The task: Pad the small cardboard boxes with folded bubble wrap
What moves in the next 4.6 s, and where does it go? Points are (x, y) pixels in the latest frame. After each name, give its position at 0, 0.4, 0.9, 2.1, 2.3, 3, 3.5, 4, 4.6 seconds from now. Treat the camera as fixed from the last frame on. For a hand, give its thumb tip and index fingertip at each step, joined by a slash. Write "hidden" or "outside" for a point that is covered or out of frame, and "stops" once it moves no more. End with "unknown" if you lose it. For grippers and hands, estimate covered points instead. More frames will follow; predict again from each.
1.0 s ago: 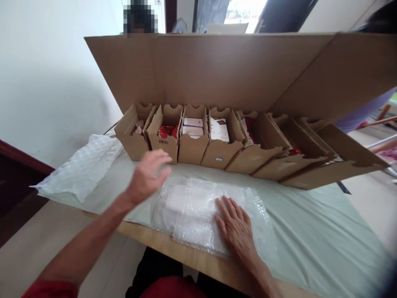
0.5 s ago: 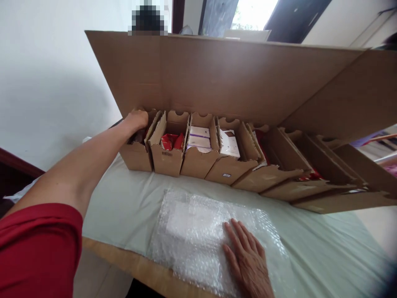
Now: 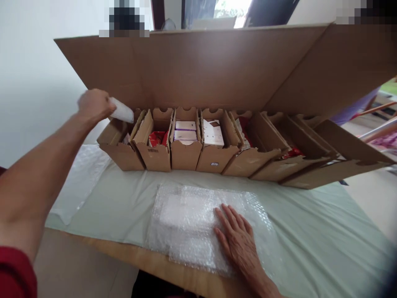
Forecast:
stack of bubble wrap sheets: (208, 228) (208, 228) (208, 228) (208, 228) (208, 228) (208, 228) (208, 228) (206, 230) (215, 237)
folded bubble wrap strip: hidden (173, 204) (238, 277) (197, 285) (208, 248) (206, 222) (209, 218) (207, 217) (213, 225)
right hand: (219, 226)/(214, 209) (225, 251)/(220, 233) (244, 287)/(222, 262) (254, 282)/(244, 277) (263, 259)/(258, 262) (213, 234)/(214, 213) (227, 237)/(224, 220) stops

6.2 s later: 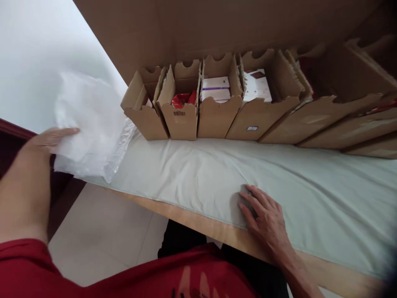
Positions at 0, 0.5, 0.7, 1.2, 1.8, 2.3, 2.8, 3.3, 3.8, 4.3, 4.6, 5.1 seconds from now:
stack of bubble wrap sheets: (93, 128) (104, 145) hidden hidden hidden hidden hidden hidden hidden hidden hidden hidden
folded bubble wrap strip: (90, 118) (106, 137) hidden hidden hidden hidden hidden hidden hidden hidden hidden hidden
cardboard box holding Super Meal carton: (380, 141) (380, 141) (380, 141) (380, 141) outside outside hidden hidden outside (365, 155) (378, 164) (396, 160)
left hand: (80, 125)/(75, 136) (106, 138)/(93, 146) unknown
right hand: (243, 202)/(239, 194) (243, 202)/(238, 193) (245, 205)/(238, 197) (246, 219)/(243, 207) outside outside unknown

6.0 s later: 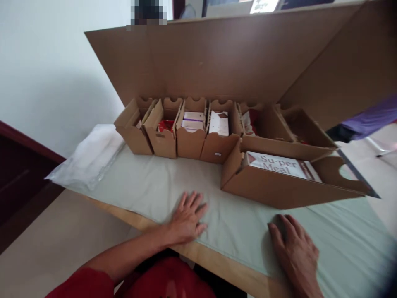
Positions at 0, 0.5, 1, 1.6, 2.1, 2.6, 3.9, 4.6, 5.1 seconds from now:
folded bubble wrap strip: (93, 149) (93, 149) (95, 140) (194, 230) (217, 224) (216, 218) stops
left hand: (204, 226)/(209, 206) (99, 159)/(92, 151) (84, 155)/(89, 155) (174, 235)/(183, 240) (193, 202)/(191, 201) (183, 197)/(185, 190) (98, 164)/(97, 157) (94, 158)/(98, 157) (94, 160)/(96, 160)

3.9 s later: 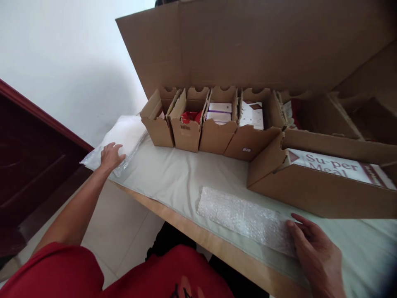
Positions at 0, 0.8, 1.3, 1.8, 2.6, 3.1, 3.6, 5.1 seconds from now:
folded bubble wrap strip: (245, 219) (245, 219) (245, 219) (245, 219) (245, 219) (245, 219) (245, 228) (256, 232)
square bubble wrap sheet: hidden (123, 141) (125, 141) (133, 157) (160, 183) (155, 183) stops
left hand: (124, 154)/(122, 147) (120, 148)/(123, 148) (121, 150)/(122, 150) (141, 167)/(144, 167) (171, 183)/(173, 174) (180, 192)/(184, 182) (210, 203)/(207, 202) (223, 238)/(225, 214)

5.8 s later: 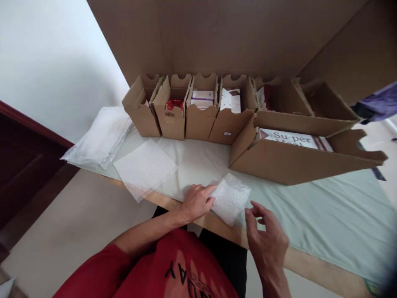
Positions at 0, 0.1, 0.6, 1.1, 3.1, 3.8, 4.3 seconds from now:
folded bubble wrap strip: (230, 199) (230, 198) (228, 194) (228, 194) (228, 194) outside (219, 198)
long clear bubble wrap sheet: hidden hidden hidden (95, 143) (219, 198) (235, 203) (245, 195)
left hand: (213, 198)/(216, 189) (213, 198)/(217, 189) (88, 163)/(89, 165) (78, 148)/(75, 151) unknown
right hand: (244, 208)/(245, 201) (237, 208)/(237, 201) (224, 210)/(222, 203) (221, 214)/(221, 204) (282, 220)/(288, 212) outside (234, 227)/(233, 222)

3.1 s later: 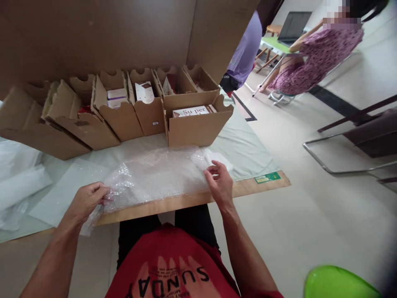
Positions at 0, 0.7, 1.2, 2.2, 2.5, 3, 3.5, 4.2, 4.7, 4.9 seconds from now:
folded bubble wrap strip: (220, 161) (267, 150) (167, 178) (157, 174) (164, 187) (162, 183) (165, 176) stops
long clear bubble wrap sheet: (155, 178) (167, 175) (157, 165) (157, 165) (157, 165) (157, 165) (157, 165) (157, 165) (157, 165) (169, 180)
right hand: (206, 169)/(210, 161) (271, 154)/(273, 157) (180, 193)/(178, 190) (177, 175)/(174, 178) (182, 190)/(179, 179) (188, 164)/(190, 163) (187, 158)/(188, 150) (202, 178)/(206, 168) (201, 198)/(197, 186) (195, 198)/(187, 194)

